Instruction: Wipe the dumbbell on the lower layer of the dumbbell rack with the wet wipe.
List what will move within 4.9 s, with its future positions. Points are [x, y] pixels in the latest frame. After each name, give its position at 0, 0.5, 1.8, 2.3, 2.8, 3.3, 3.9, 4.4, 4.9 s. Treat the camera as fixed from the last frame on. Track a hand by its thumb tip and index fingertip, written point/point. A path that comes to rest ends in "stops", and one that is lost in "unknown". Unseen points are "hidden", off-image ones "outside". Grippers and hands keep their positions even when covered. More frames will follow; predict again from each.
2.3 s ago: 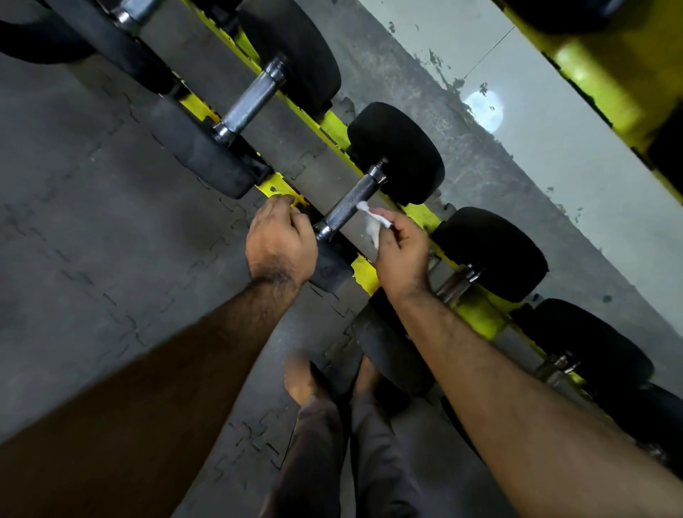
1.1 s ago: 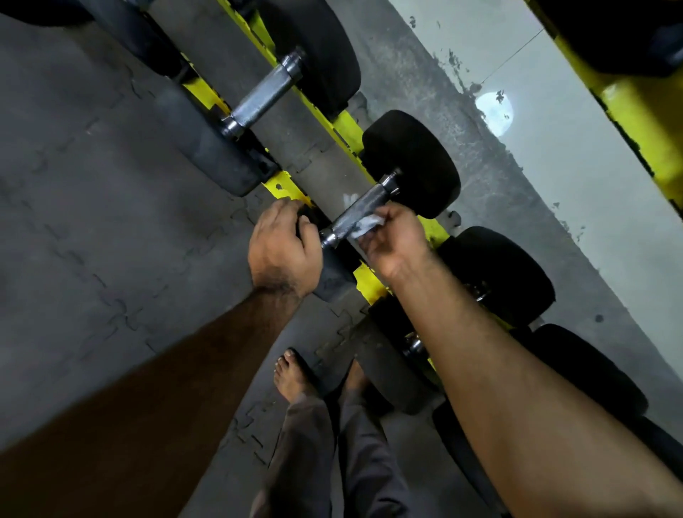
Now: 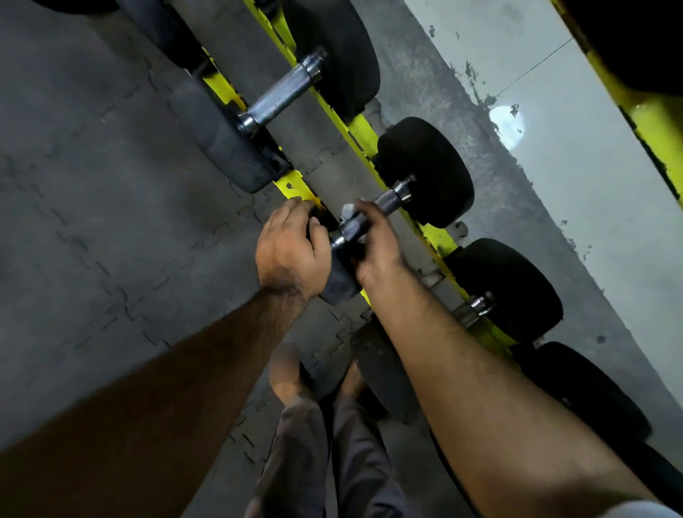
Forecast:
white wet wipe: [351, 217] [385, 189] [377, 206] [385, 245] [446, 311] [444, 325] [441, 318] [447, 314] [453, 310]
left hand: [313, 220]/[310, 207] [313, 219]/[311, 207] [313, 219]/[312, 210] [353, 259]/[345, 246] [403, 350]/[392, 324] [404, 352]/[382, 334] stops
right hand: [344, 204]/[346, 215] [382, 184]/[383, 183] [377, 206]/[370, 192] [392, 255]/[388, 245] [457, 312]/[445, 295] [455, 334]/[434, 322] [460, 364]/[441, 321] [442, 367]/[419, 337] [449, 369]/[427, 337]

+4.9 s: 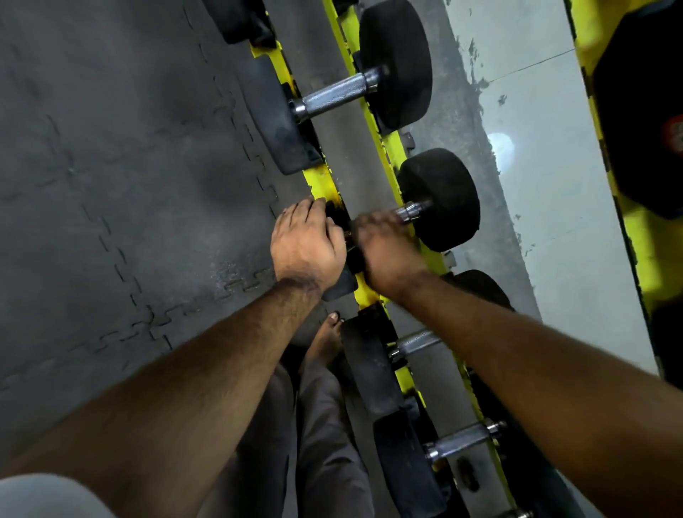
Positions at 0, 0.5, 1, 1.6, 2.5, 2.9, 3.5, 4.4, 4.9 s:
white wet wipe: [388, 206] [394, 203] [391, 207] [407, 204] [369, 218] [411, 208] [393, 212] [385, 209] [386, 254]
right hand: [371, 264]/[359, 234] [395, 257]/[382, 208] [375, 271]/[386, 213] [393, 260]/[398, 213] [381, 266]/[369, 224] [385, 258]/[411, 214] [380, 262]/[383, 221] [378, 247]/[376, 214] [395, 255]/[387, 244]

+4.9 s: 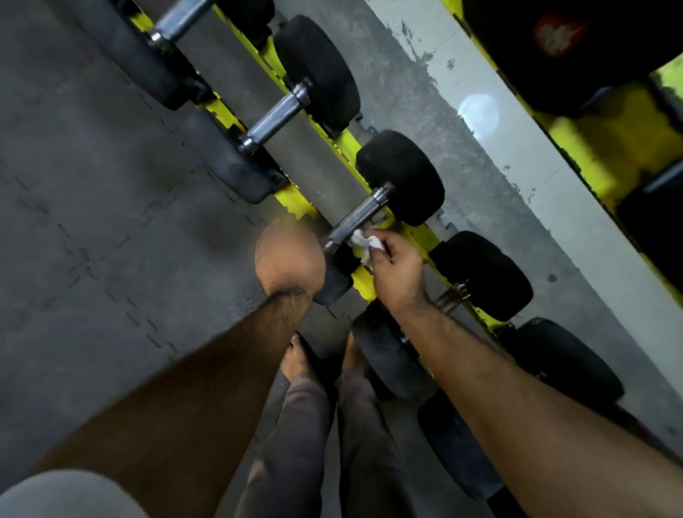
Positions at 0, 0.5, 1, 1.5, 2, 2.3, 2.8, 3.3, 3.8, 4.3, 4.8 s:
white wet wipe: [365, 245] [371, 219] [358, 198] [338, 227] [336, 225] [348, 212] [364, 203] [341, 225] [358, 205] [353, 241] [370, 273]
left hand: [301, 231]/[296, 222] [301, 231]/[292, 222] [303, 233]/[292, 220] [303, 233]/[294, 222] [304, 233]/[294, 221] [304, 234]/[294, 222] [303, 234]/[294, 220] [304, 233]/[295, 220] [303, 234]/[294, 221] [302, 233]/[295, 227] [324, 280]/[310, 257]
right hand: [374, 242]/[363, 235] [371, 226]/[373, 213] [350, 199]/[352, 201] [338, 212]/[337, 214] [340, 203]/[341, 223] [346, 202]/[354, 204] [362, 192]/[358, 189] [355, 200]/[343, 212] [356, 192]/[361, 190] [349, 225]/[347, 228] [383, 269]/[381, 264]

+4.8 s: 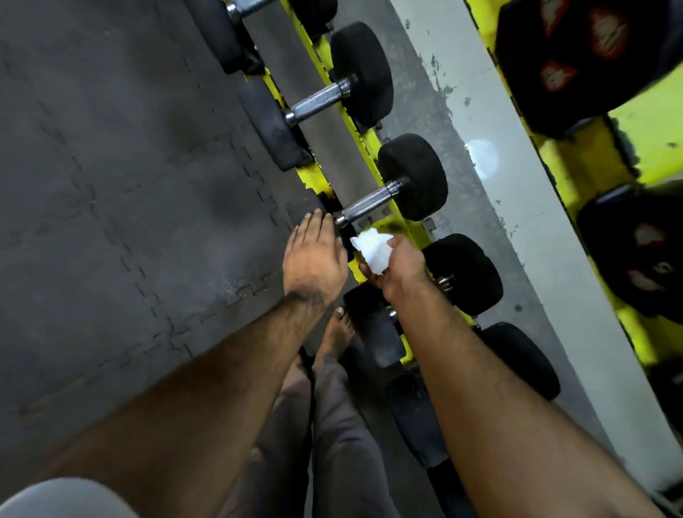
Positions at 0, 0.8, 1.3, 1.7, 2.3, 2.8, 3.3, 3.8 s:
white wet wipe: [372, 249] [427, 306] [419, 299] [398, 297] [397, 297] [395, 297] [430, 284] [436, 279]
left hand: [338, 240]/[325, 222] [386, 313]/[374, 296] [383, 300]/[368, 291] [381, 299]/[367, 288] [381, 299]/[367, 287] [381, 299]/[368, 286] [382, 299]/[368, 286] [382, 300]/[371, 294]
right hand: [386, 245]/[382, 244] [432, 307]/[420, 301] [423, 302]/[411, 298] [412, 326]/[396, 301] [427, 308]/[414, 288] [413, 325]/[391, 301] [423, 327]/[427, 290] [435, 317]/[439, 285]

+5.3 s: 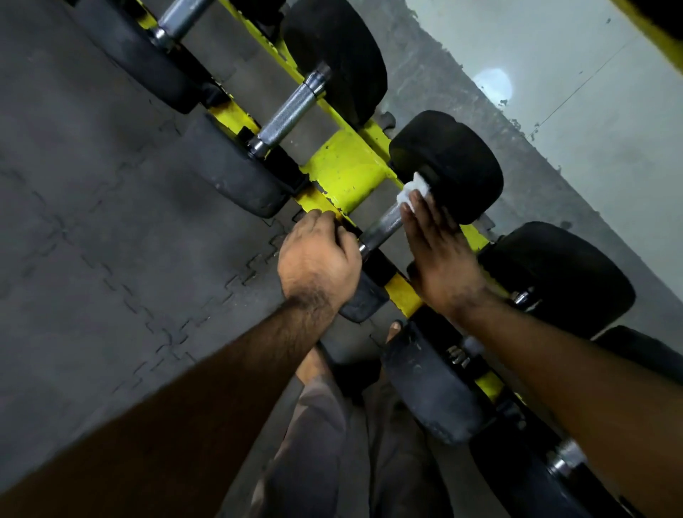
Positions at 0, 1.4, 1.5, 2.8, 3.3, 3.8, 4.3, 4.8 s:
white wet wipe: [413, 190] [388, 210] [419, 190] [418, 226] [403, 212] [376, 241] [390, 217] [385, 223]
left hand: [341, 229]/[335, 229] [331, 223]/[321, 215] stops
right hand: [423, 254]/[415, 200] [413, 260]/[393, 216] [428, 252]/[423, 199] [421, 217]/[422, 207] [395, 203]/[393, 199] [368, 227]/[361, 236] [388, 198]/[388, 204] [380, 208]/[391, 200]

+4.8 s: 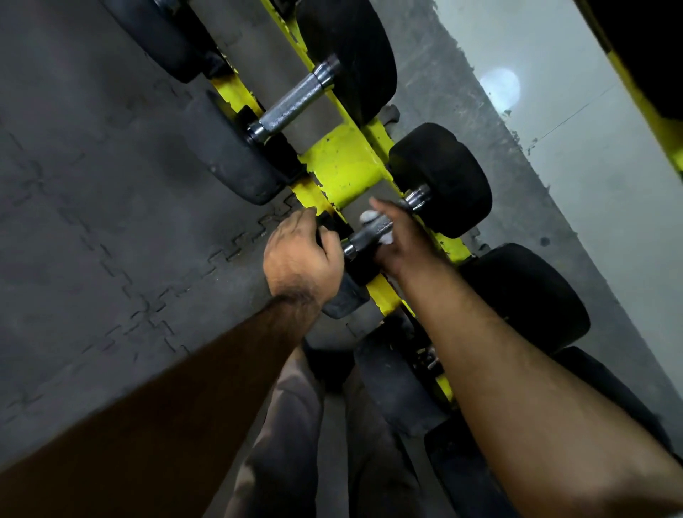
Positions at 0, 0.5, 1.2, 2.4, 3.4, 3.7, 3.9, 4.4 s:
white wet wipe: [376, 225] [370, 225] [380, 228] [369, 253] [433, 318] [432, 350] hidden hidden
left hand: [324, 230]/[314, 213] [324, 230]/[314, 215] [324, 231]/[315, 215] [337, 237]/[324, 222] [412, 358]/[395, 336] stops
right hand: [372, 210]/[384, 204] [365, 213]/[359, 217] [378, 207]/[366, 217] [372, 239]/[363, 239] [444, 321]/[428, 307] [458, 362]/[443, 359] [447, 364]/[434, 344] [466, 355]/[443, 335]

